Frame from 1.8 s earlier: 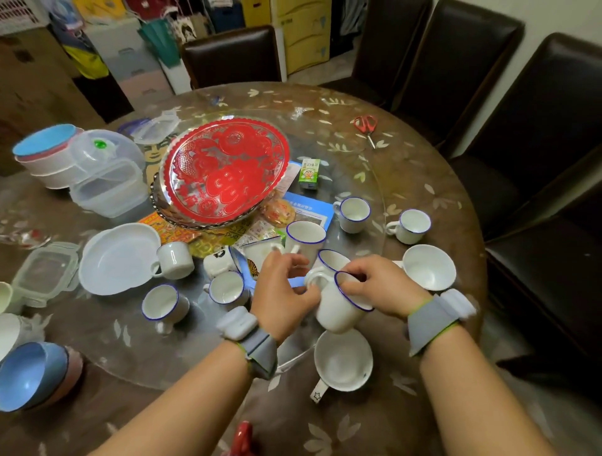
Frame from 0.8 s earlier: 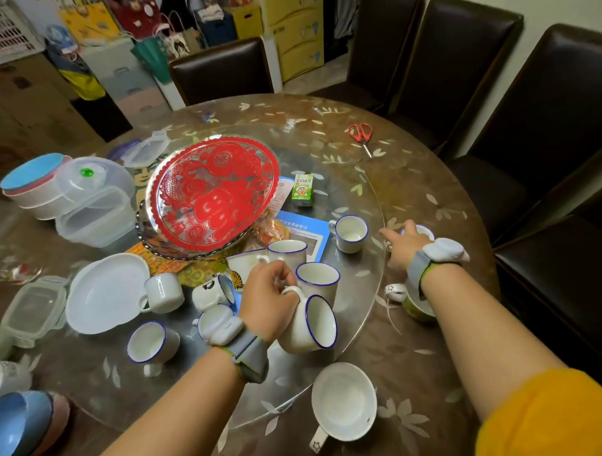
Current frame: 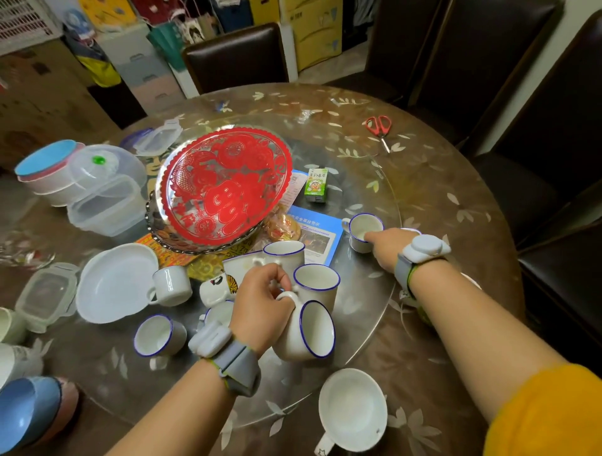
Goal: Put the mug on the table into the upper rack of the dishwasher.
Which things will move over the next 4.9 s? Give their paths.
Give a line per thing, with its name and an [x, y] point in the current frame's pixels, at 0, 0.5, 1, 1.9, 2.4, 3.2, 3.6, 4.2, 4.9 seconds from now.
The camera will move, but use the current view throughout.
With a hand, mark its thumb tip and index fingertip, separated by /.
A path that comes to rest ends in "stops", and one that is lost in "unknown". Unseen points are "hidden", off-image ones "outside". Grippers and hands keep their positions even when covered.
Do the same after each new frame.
small white blue-rimmed mug: [364, 232] [362, 237] outside hidden hidden hidden hidden hidden hidden
small white blue-rimmed mug: [410, 233] [375, 262] outside hidden hidden hidden hidden hidden hidden
white blue-rimmed mug: [284, 256] [212, 296] outside hidden hidden hidden hidden hidden hidden
white blue-rimmed mug: [316, 285] [254, 324] outside hidden hidden hidden hidden hidden hidden
large white blue-rimmed mug: [306, 331] [240, 386] outside hidden hidden hidden hidden hidden hidden
white mug with yellow picture: [243, 268] [158, 318] outside hidden hidden hidden hidden hidden hidden
left hand: [284, 298]/[289, 295] [223, 341]/[212, 341] outside unknown
right hand: [383, 252]/[365, 243] [377, 256]/[372, 248] outside/[52, 447] unknown

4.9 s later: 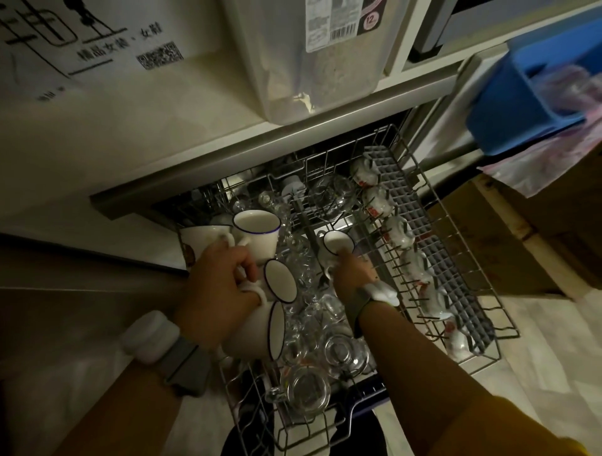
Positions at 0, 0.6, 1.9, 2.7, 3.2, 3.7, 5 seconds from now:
small white blue-rimmed mug: [335, 249] [335, 247] [328, 251] [328, 251] [328, 251] [331, 252] [348, 186]
white blue-rimmed mug: [256, 234] [265, 232] [214, 220] [180, 219] [194, 230] [259, 236] [287, 210]
white blue-rimmed mug: [277, 281] [287, 278] [241, 263] [202, 275] [215, 284] [270, 291] [299, 256]
large white blue-rimmed mug: [257, 330] [267, 326] [226, 312] [185, 328] [199, 334] [251, 337] [285, 299]
white mug with yellow picture: [203, 244] [216, 241] [161, 232] [110, 224] [131, 236] [205, 236] [241, 213]
clear glass mug: [332, 196] [332, 196] [330, 191] [246, 358] [249, 362] [276, 352] [276, 352]
left hand: [251, 291]/[252, 280] [259, 289]/[261, 278] [218, 271]/[214, 262] [173, 280]/[174, 268] [192, 283]/[187, 276] [251, 294]/[251, 282] [285, 264]/[287, 250]
right hand: [340, 265]/[338, 257] [343, 267]/[337, 249] [305, 206]/[354, 175] [252, 372]/[225, 334] [245, 367]/[238, 340] [338, 271]/[332, 259] [338, 199]/[336, 173]

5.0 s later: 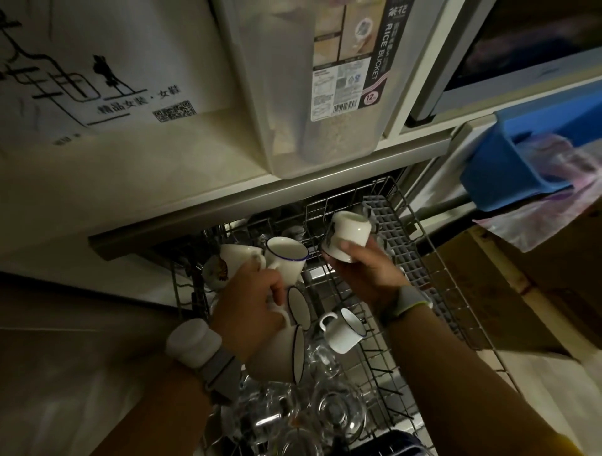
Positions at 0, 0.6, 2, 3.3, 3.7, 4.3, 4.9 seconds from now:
small white blue-rimmed mug: [346, 235] [357, 220] [344, 210] [337, 221] [343, 223] [350, 220] [350, 220]
white blue-rimmed mug: [285, 260] [284, 263] [280, 271] [293, 277] [293, 277] [317, 256] [332, 251]
white blue-rimmed mug: [295, 307] [294, 309] [288, 315] [299, 322] [300, 322] [328, 305] [323, 297]
large white blue-rimmed mug: [277, 354] [275, 356] [273, 361] [283, 369] [285, 367] [312, 350] [310, 341]
white mug with yellow picture: [239, 260] [237, 265] [235, 276] [249, 280] [249, 281] [272, 260] [279, 252]
left hand: [280, 314]/[283, 302] [283, 317]/[280, 308] [277, 319]/[274, 312] [288, 324]/[285, 318] [287, 323]/[286, 318] [309, 309]/[309, 299] [304, 300]/[315, 271]
right hand: [337, 249]/[335, 222] [332, 226]/[359, 215] [360, 210]/[352, 198] [335, 213]/[320, 196] [344, 217]/[337, 205] [312, 276]/[311, 262] [320, 262]/[334, 256]

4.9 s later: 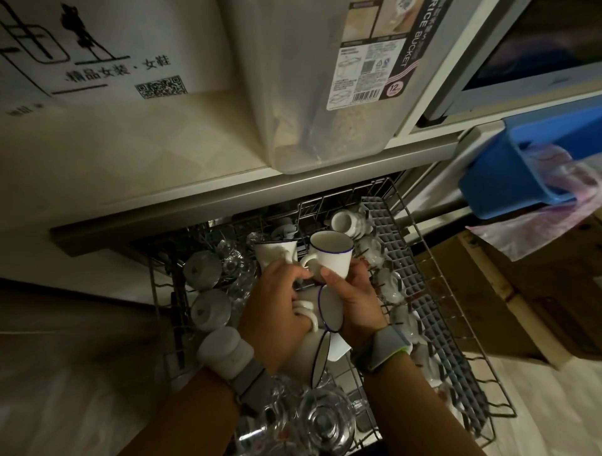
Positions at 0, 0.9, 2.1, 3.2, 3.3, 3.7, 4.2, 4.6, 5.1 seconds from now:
white blue-rimmed mug: [329, 255] [312, 235] [314, 229] stops
white blue-rimmed mug: [322, 307] [303, 309] [328, 312] [338, 249] [335, 251] [323, 255] [321, 248] [312, 259] [318, 256]
large white blue-rimmed mug: [306, 355] [295, 357] [333, 362] [294, 355] [293, 353] [286, 349] [285, 346] [285, 350] [298, 349]
white mug with yellow picture: [275, 256] [268, 270] [294, 279] [267, 289] [267, 288] [261, 284] [261, 281] [263, 283] [275, 281]
left hand: [300, 310]/[313, 277] [296, 314]/[299, 286] [324, 323]/[328, 295] [282, 319]/[292, 303] [277, 319]/[289, 302] [271, 317]/[283, 299] [271, 313]/[281, 296] [272, 317]/[283, 299] [285, 315]/[298, 301]
right hand: [319, 267]/[330, 260] [292, 233]/[318, 225] [338, 311]/[318, 295] [331, 243]/[338, 228] [327, 246]/[338, 234] [310, 249]/[328, 240] [307, 237]/[327, 237] [300, 245]/[324, 246] [339, 271]/[340, 271]

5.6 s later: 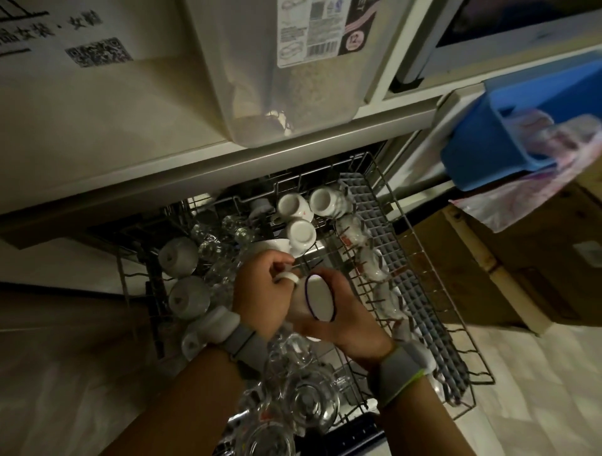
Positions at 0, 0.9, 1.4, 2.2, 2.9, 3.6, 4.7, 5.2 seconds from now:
large white blue-rimmed mug: [311, 300] [331, 227] [326, 214] [326, 233] [333, 225] [353, 212] [329, 223] [336, 225]
white mug with yellow picture: [268, 250] [276, 257] [267, 259] [268, 262] [265, 261] [274, 266] [280, 274] [295, 284]
grey folding cup shelf: [400, 273] [400, 273] [400, 273] [400, 273] [353, 183] [365, 178] [380, 214] [380, 214]
left hand: [287, 272]/[294, 258] [298, 280]/[297, 279] [290, 282]/[286, 282] [287, 285]/[286, 283] [284, 283]/[282, 281] [296, 290]/[294, 290] [302, 296]/[300, 294] [279, 272]/[273, 276]
right hand: [295, 326]/[310, 277] [329, 243]/[336, 204] [318, 217]/[336, 192] [315, 238]/[324, 216] [337, 223]/[346, 212] [342, 217]/[364, 200] [327, 230]/[340, 211] [326, 285]/[327, 265]

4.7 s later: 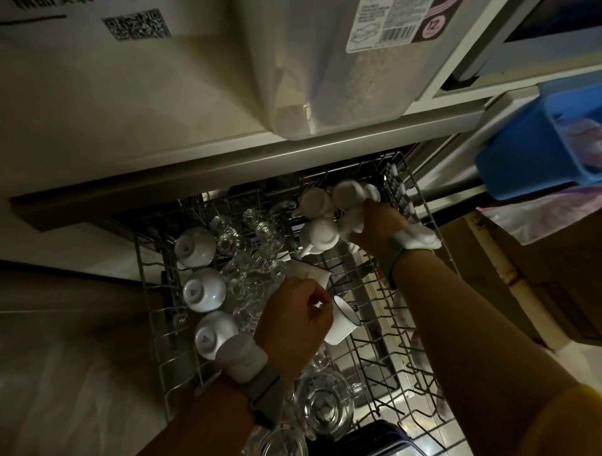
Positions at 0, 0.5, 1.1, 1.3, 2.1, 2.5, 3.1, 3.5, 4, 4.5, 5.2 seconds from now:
small white blue-rimmed mug: [340, 321] [340, 321] [340, 321] [340, 321] [340, 321] [340, 321] [344, 320] [398, 306] [379, 256] [375, 250] [382, 263]
white mug with yellow picture: [307, 275] [322, 286] [363, 273] [350, 266] [342, 273] [347, 272] stops
left hand: [329, 301]/[328, 298] [306, 273]/[299, 277] [341, 285]/[343, 285] [328, 291]/[333, 292] [319, 300]/[325, 295] [322, 302]/[320, 292] [320, 305]/[322, 300] [363, 299]/[372, 306] [360, 298]/[354, 249] [352, 288]/[350, 250] [344, 310]/[339, 269]
right hand: [352, 232]/[366, 213] [353, 290]/[356, 269] [351, 272]/[375, 249] [341, 267]/[362, 242] [329, 269]/[356, 262] [340, 287]/[364, 280] [330, 331]/[360, 306] [377, 313]/[412, 293] [383, 261]/[388, 236] [359, 254]/[382, 244] [396, 285]/[415, 248]

